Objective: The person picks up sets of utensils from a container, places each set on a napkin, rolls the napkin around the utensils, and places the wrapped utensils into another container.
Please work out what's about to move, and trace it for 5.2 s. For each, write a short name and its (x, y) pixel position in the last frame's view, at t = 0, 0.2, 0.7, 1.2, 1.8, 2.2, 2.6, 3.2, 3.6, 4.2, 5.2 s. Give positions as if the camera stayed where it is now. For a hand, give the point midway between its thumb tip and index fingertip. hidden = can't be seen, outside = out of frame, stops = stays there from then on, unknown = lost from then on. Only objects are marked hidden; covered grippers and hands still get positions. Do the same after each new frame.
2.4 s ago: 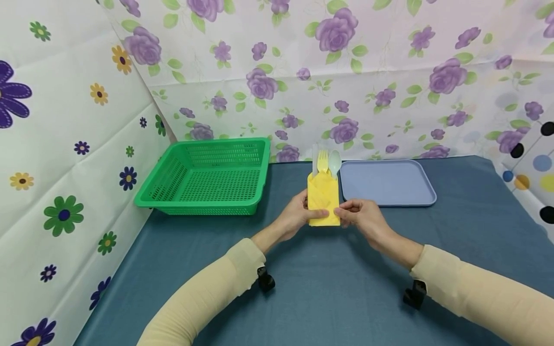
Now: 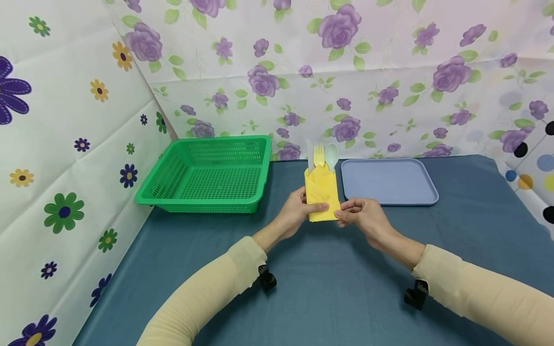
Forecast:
yellow napkin bundle with plastic utensils: (321, 185) (319, 183) (322, 186) (322, 186) (322, 184) (321, 181) (319, 180) (314, 176) (305, 170) (282, 163) (251, 157)
left hand: (323, 197) (322, 195) (323, 197) (320, 196) (317, 193) (316, 191) (315, 189) (310, 187) (301, 181) (278, 172) (248, 164)
right hand: (332, 210) (332, 208) (332, 212) (331, 208) (330, 205) (328, 205) (327, 203) (323, 197) (313, 191) (290, 182) (272, 176)

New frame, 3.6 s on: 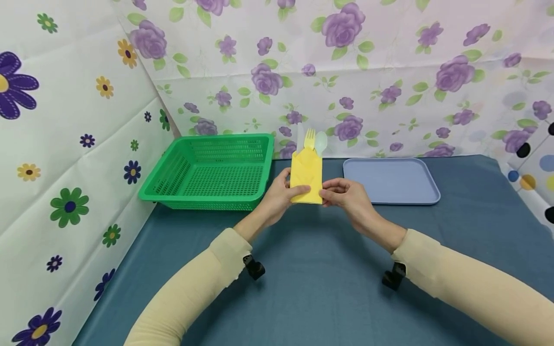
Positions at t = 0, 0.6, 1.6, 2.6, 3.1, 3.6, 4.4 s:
yellow napkin bundle with plastic utensils: (307, 168) (284, 162) (254, 155) (242, 163) (245, 170) (248, 176) (251, 181)
left hand: (303, 179) (280, 170) (251, 162) (241, 169) (244, 176) (249, 183) (248, 193)
right hand: (315, 189) (292, 180) (275, 174) (264, 176) stops

